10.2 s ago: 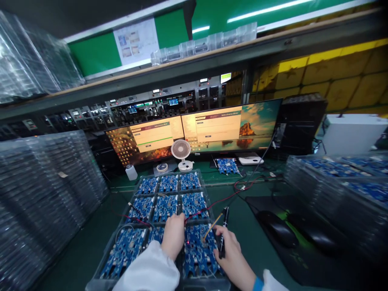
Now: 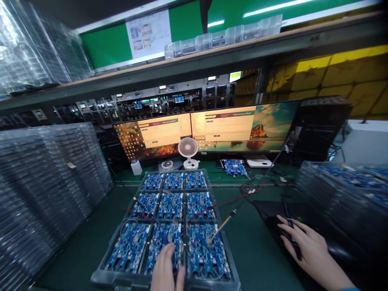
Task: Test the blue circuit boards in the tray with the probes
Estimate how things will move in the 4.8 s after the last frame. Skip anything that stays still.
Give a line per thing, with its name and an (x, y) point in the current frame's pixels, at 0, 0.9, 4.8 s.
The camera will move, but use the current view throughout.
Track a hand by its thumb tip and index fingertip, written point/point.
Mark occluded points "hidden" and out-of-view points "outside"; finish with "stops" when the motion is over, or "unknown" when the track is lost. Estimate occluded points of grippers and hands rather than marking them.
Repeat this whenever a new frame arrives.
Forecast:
black pen: (292, 231) (293, 230) (323, 235)
left hand: (177, 264)/(174, 246) (168, 241)/(169, 249) unknown
right hand: (283, 236)/(277, 226) (286, 237)/(280, 227) (319, 245)/(304, 230)

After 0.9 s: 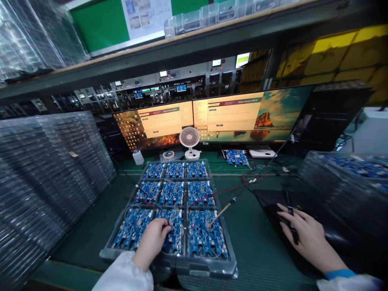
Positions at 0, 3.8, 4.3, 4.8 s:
black pen: (292, 217) (320, 222) (322, 221) (333, 223)
right hand: (283, 223)/(278, 214) (315, 230)/(302, 217) (315, 229)/(304, 217) (319, 227)/(311, 217)

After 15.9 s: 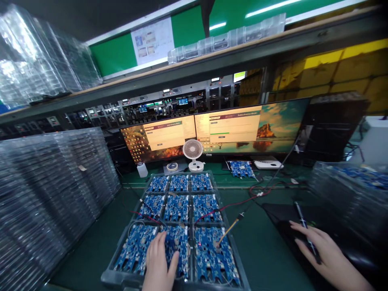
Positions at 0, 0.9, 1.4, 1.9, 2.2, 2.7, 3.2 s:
left hand: (172, 251)/(166, 235) (176, 259)/(170, 238) (177, 257)/(172, 238) (176, 259)/(173, 239) (177, 259)/(173, 237) (177, 260)/(176, 241) (177, 261)/(177, 241)

